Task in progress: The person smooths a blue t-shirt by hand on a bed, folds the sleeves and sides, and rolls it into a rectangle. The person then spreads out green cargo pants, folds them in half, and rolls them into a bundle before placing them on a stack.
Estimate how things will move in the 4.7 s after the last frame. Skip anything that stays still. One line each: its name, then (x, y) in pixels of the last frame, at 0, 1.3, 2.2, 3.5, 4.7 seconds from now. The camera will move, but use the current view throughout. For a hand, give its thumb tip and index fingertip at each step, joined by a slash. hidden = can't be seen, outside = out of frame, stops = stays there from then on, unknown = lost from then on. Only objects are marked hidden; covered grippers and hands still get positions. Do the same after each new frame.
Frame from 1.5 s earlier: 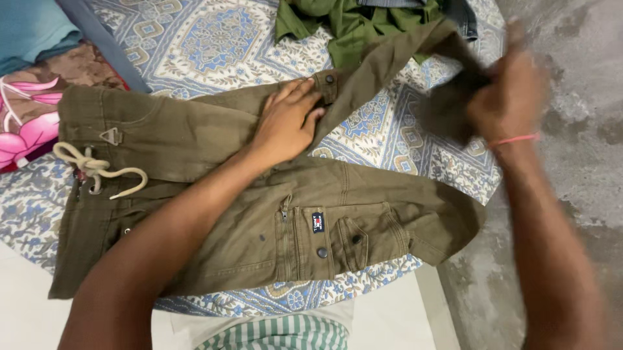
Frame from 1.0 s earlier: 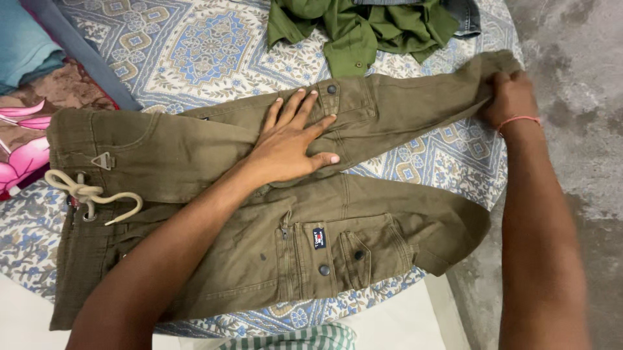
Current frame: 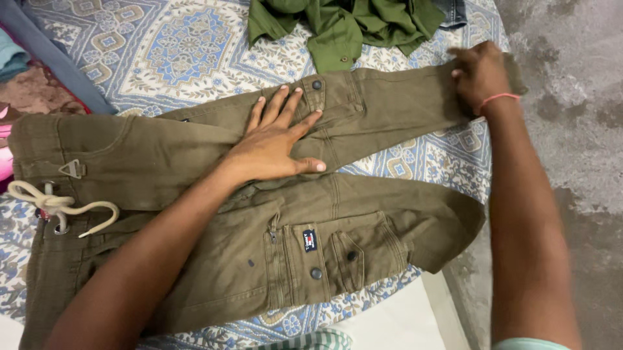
olive green cargo pants: (268, 190) (269, 186) (217, 210) (248, 200) (251, 210)
left hand: (321, 170)/(317, 113) (282, 99)/(280, 76) (58, 300)/(9, 273) (151, 217)/(105, 166) (203, 208)/(177, 160)
right hand: (460, 73)/(453, 56) (378, 146)/(369, 116) (264, 317)/(231, 311) (190, 147)/(173, 114) (464, 206)/(462, 203)

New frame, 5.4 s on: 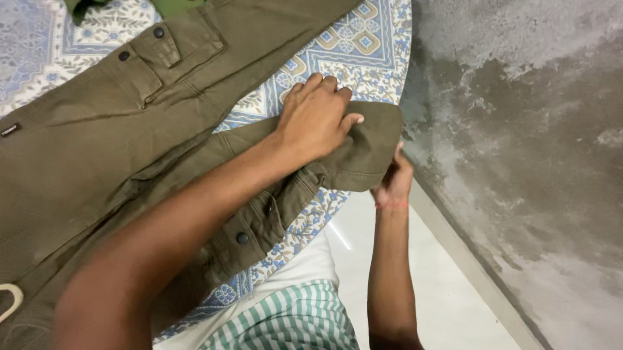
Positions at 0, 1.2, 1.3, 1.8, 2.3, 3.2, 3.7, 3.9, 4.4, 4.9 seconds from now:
olive green cargo pants: (165, 156) (193, 127) (195, 128) (174, 124) (169, 114) (106, 166) (132, 157) (145, 140) (149, 129) (69, 182)
left hand: (356, 118)/(341, 102) (319, 58)/(309, 42) (322, 61)/(309, 44) (278, 80)/(262, 65) (258, 88)/(250, 61) outside outside (134, 275)/(117, 229) (163, 300)/(183, 252) (39, 347)/(2, 336)
right hand: (401, 143)/(383, 131) (425, 17)/outside (423, 16)/outside outside outside (155, 325)/(95, 322) (168, 322)/(133, 326) (180, 290)/(164, 279) (219, 150)/(194, 83) (211, 248)/(171, 237)

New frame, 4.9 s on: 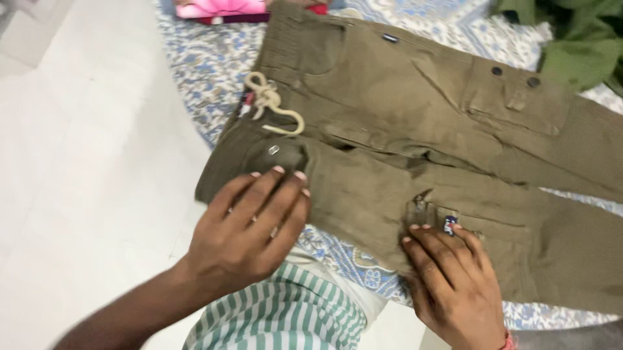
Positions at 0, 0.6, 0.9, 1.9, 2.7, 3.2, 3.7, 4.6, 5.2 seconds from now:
olive green cargo pants: (428, 156) (432, 123) (462, 108) (468, 96) (464, 102) (453, 122) (452, 107) (441, 120) (454, 122)
left hand: (300, 219)/(298, 191) (317, 113)/(274, 89) (347, 5)/outside (345, 2)/outside (279, 89)/(302, 61) (265, 149)/(276, 108) (384, 151)/(378, 84) (361, 184)/(376, 103) (337, 123)/(306, 54)
right hand: (409, 271)/(406, 238) (487, 127)/(503, 109) (477, 36)/(484, 22) (445, 19)/(454, 22) (443, 46)/(449, 26) (438, 70)/(446, 43) (401, 171)/(412, 119) (480, 181)/(449, 142) (369, 144)/(373, 83)

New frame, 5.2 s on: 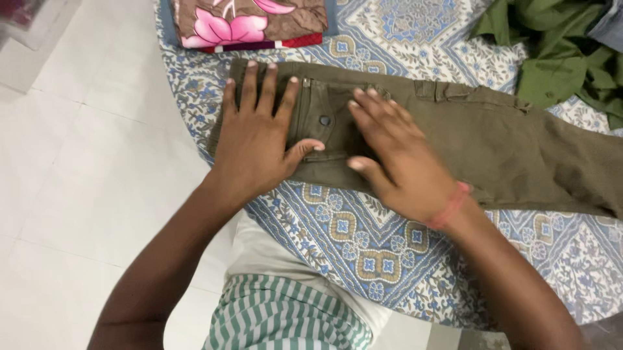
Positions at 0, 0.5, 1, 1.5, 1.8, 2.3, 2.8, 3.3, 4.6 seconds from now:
olive green cargo pants: (433, 141) (429, 139) (432, 140) (444, 121) (450, 116) (469, 118) (485, 110) (450, 110) (441, 136)
left hand: (325, 144)/(294, 80) (312, 147)/(283, 90) (518, 149)/(522, 124) (587, 144)/(587, 117) (614, 145)/(607, 118) (621, 140)/(610, 128) outside outside outside
right hand: (355, 163)/(356, 107) (348, 144)/(345, 97) (577, 181)/(570, 172) outside/(622, 192) outside outside outside outside outside

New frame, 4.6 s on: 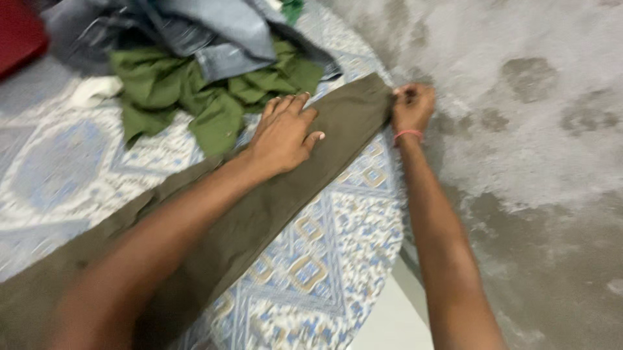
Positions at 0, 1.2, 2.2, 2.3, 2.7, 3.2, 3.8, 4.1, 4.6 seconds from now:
olive green cargo pants: (219, 214) (209, 210) (169, 253) (160, 265) (104, 309) (99, 324) outside (102, 335) (198, 239)
left hand: (320, 135)/(314, 110) (228, 221)/(204, 174) (214, 242)/(207, 192) (171, 280)/(171, 232) outside outside outside outside (118, 284)/(79, 249)
right hand: (400, 90)/(404, 91) (330, 110)/(327, 80) (127, 346)/(101, 271) outside/(61, 336) outside outside outside outside/(75, 294) (214, 248)/(214, 210)

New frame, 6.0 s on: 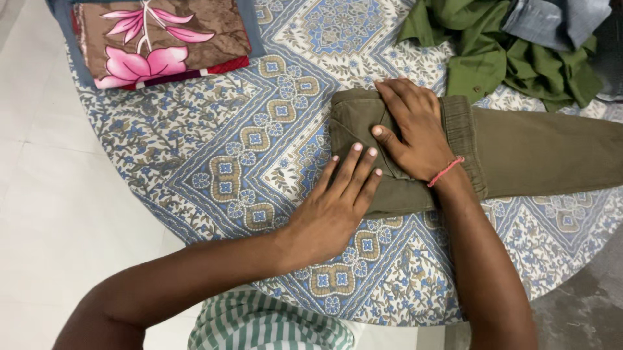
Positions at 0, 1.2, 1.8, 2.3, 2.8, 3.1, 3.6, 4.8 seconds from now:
olive green cargo pants: (453, 151) (469, 163) (464, 162) (464, 159) (421, 175) (329, 168) (326, 170) (481, 163)
left hand: (348, 211)/(374, 168) (352, 214)/(377, 165) (363, 189)/(356, 138) (366, 150)/(318, 124) (324, 161)/(322, 113) (192, 159)/(200, 114) (193, 156)/(195, 118) (575, 92)/(563, 88)
right hand: (372, 130)/(378, 84) (376, 132)/(381, 90) (374, 131)/(380, 90) (376, 124)/(378, 89) (356, 117)/(367, 64) (279, 189)/(281, 122) (331, 212)/(327, 158) (500, 185)/(547, 152)

